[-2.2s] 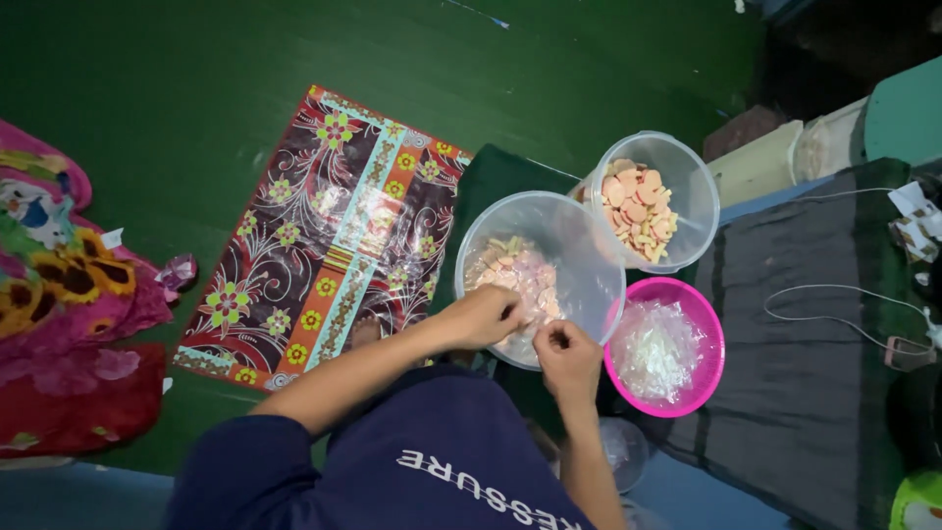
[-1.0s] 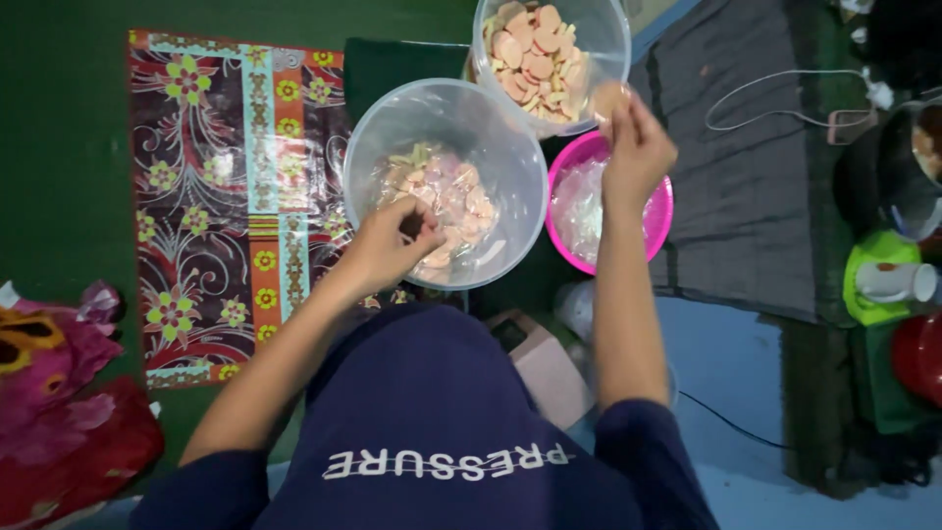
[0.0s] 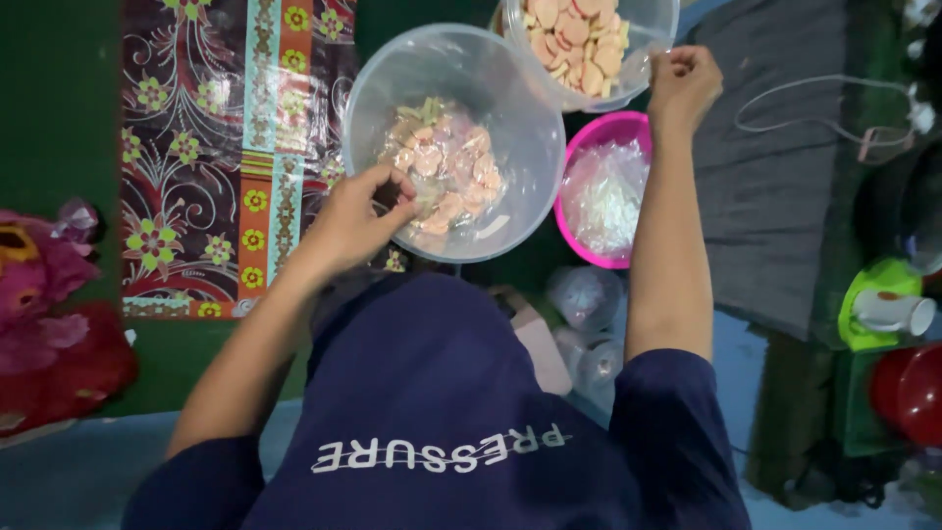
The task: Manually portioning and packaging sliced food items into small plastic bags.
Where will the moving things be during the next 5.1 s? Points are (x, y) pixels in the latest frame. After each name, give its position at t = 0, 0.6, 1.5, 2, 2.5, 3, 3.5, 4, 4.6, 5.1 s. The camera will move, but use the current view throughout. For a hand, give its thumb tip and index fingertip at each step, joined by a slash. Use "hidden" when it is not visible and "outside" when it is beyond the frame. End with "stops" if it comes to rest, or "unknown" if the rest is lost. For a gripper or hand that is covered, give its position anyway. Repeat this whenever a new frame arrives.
small clear plastic food bag: hidden hidden (471, 116) (455, 191) (440, 196) (460, 192) (615, 42) (650, 32) hidden hidden
left hand: (413, 207)/(411, 199) (440, 156)/(435, 127) (458, 108)/(464, 112) (457, 204)/(450, 209) (427, 203)/(424, 190) (441, 179)/(430, 155) (418, 189)/(405, 184) (364, 196)/(354, 195) (432, 149)/(430, 147) (426, 130)/(425, 125)
right hand: (661, 53)/(666, 61) (621, 222)/(619, 184) (602, 245)/(605, 236) (452, 206)/(461, 195) (454, 214)/(459, 222) (489, 193)/(487, 185) (648, 39)/(640, 26) (683, 33)/(674, 17) (595, 218)/(608, 198) (563, 297)/(563, 288)

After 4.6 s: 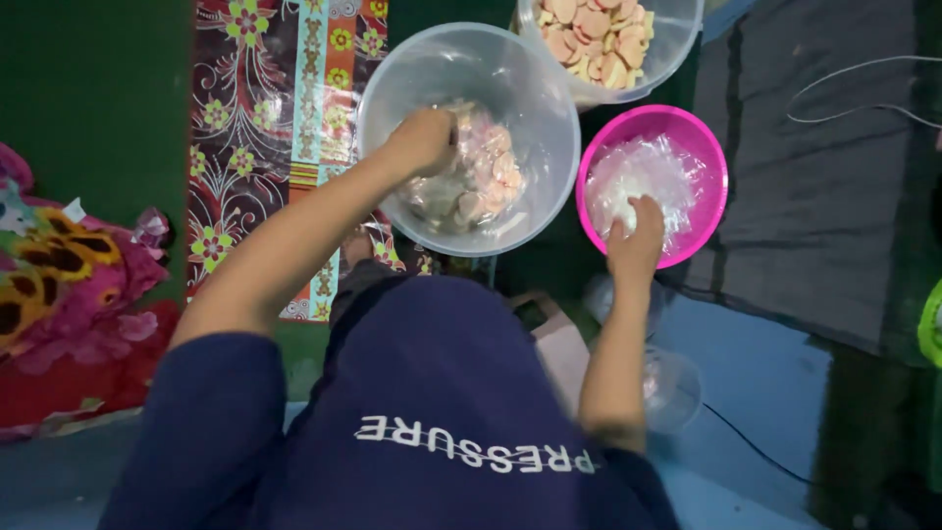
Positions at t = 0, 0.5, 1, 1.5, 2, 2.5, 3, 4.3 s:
small clear plastic food bag: hidden hidden (499, 130) (456, 174) (445, 183) (453, 168) (461, 164) (669, 180)
left hand: (450, 155)/(448, 152) (451, 138)/(449, 134) (485, 133)/(480, 133) (444, 204)/(438, 198) (434, 196)/(421, 191) (427, 169)/(455, 162) (451, 174)/(460, 150) (478, 158)/(476, 142)
right hand: (619, 221)/(631, 200) (586, 301)/(587, 292) (565, 241)/(582, 217) (479, 194)/(517, 152) (467, 204)/(470, 201) (476, 175)/(476, 154) (473, 178)/(486, 160) (635, 209)/(673, 182)

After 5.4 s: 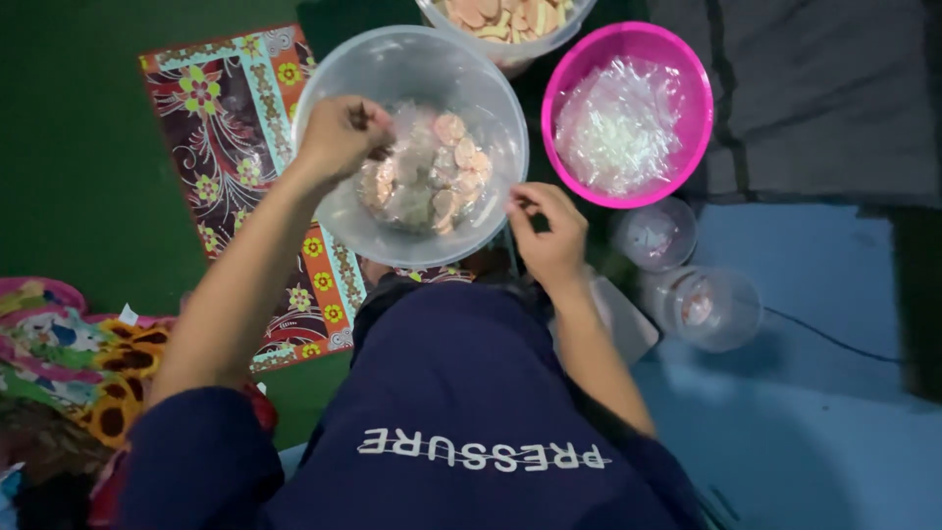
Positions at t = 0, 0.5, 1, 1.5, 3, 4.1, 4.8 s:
small clear plastic food bag: (408, 135) (414, 195) (411, 199) (440, 193) outside hidden hidden
left hand: (386, 130)/(389, 129) (421, 218)/(411, 213) (403, 210)/(392, 201) (404, 208)/(397, 187) (365, 230)/(359, 228) (444, 139)/(425, 120) (454, 204)/(447, 197)
right hand: (512, 200)/(512, 192) (421, 206)/(423, 198) (438, 208)/(436, 216) (470, 177)/(462, 170) outside (588, 240)/(589, 230) (464, 200)/(472, 180)

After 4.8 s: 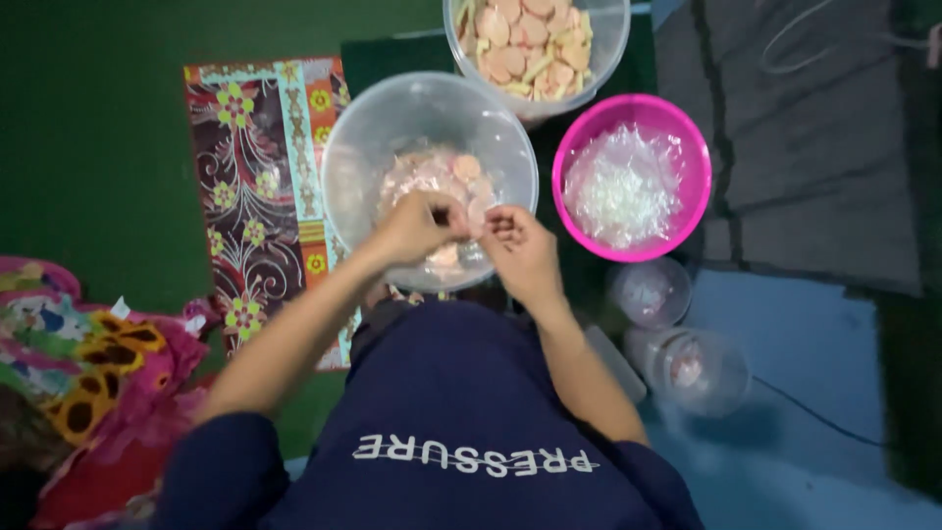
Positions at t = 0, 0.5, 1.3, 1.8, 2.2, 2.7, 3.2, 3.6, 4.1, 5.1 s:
small clear plastic food bag: (473, 216) (439, 228) (433, 206) (441, 200) (478, 210) (552, 240) (594, 234) (581, 235) (652, 277) hidden
left hand: (470, 235)/(464, 228) (418, 233)/(425, 229) (422, 215)/(414, 188) (438, 209)/(428, 190) (485, 222)/(480, 199) (564, 247)/(566, 230) (604, 238)/(608, 226) (588, 231)/(595, 225) (540, 11)/(520, 17) (449, 171)/(430, 164)
right hand: (481, 232)/(490, 215) (455, 238)/(460, 239) (461, 215)/(468, 199) (456, 208)/(474, 202) (501, 228)/(507, 219) (566, 258)/(566, 259) (603, 251)/(601, 253) (601, 249)/(597, 255) (669, 282)/(671, 287) (605, 248)/(604, 242)

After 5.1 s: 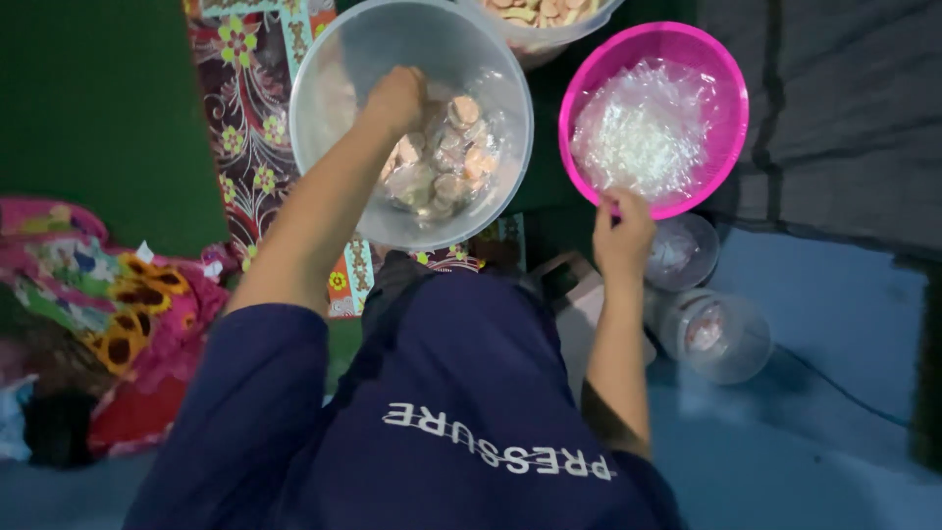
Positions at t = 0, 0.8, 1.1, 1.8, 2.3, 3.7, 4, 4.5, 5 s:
small clear plastic food bag: hidden hidden (421, 115) (344, 154) (330, 171) (397, 182) (386, 154) (372, 142) (424, 159)
left hand: (439, 112)/(419, 105) (419, 98)/(413, 96) (411, 117)/(409, 116) (309, 156)/(302, 147) (314, 190)/(313, 183) (386, 194)/(396, 187) (361, 169)/(368, 172) (343, 144)/(336, 113) (405, 154)/(405, 147)
right hand: (605, 203)/(604, 196) (539, 225)/(536, 224) (479, 202)/(485, 188) (387, 162)/(389, 140) (337, 188)/(352, 181) (410, 195)/(410, 201) (391, 162)/(420, 127) (413, 151)/(424, 135) (461, 167)/(473, 168)

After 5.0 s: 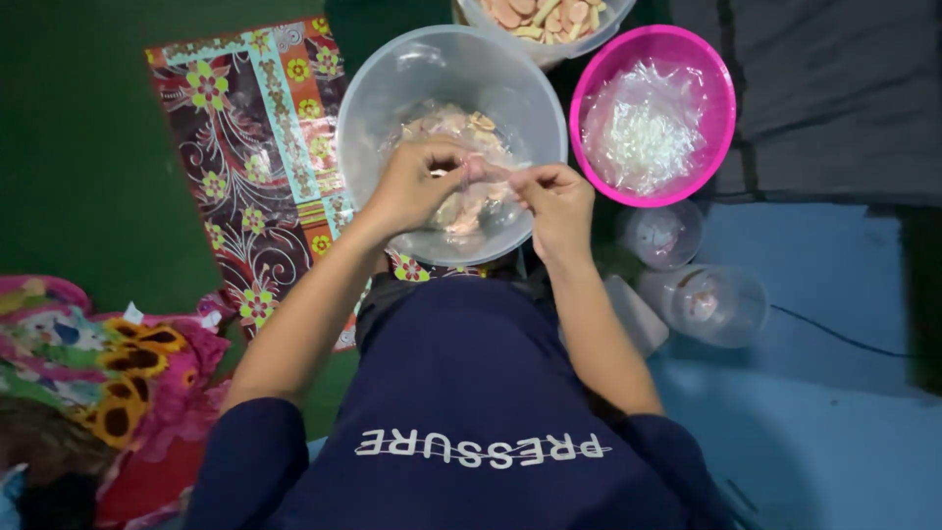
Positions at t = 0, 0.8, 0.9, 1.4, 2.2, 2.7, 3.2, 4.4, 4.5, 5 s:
small clear plastic food bag: (490, 172) (704, 114) (649, 120) hidden hidden hidden hidden hidden hidden hidden
small clear plastic food bag: hidden hidden hidden hidden (443, 201) (448, 181) (455, 188) (774, 178) (786, 145) hidden
left hand: (486, 169)/(484, 162) (476, 167)/(465, 151) (454, 175)/(447, 157) (464, 162)/(471, 162) (450, 230)/(441, 223) (417, 191)/(433, 181) (438, 203)/(442, 176) (500, 118)/(492, 98) (476, 156)/(462, 135) (407, 164)/(400, 154)
right hand: (516, 175)/(527, 176) (675, 149)/(711, 120) (626, 153)/(651, 117) (601, 178)/(609, 157) (454, 209)/(454, 204) (460, 198)/(473, 180) (475, 193)/(482, 184) (743, 201)/(770, 192) (718, 167)/(764, 156) (618, 175)/(637, 146)

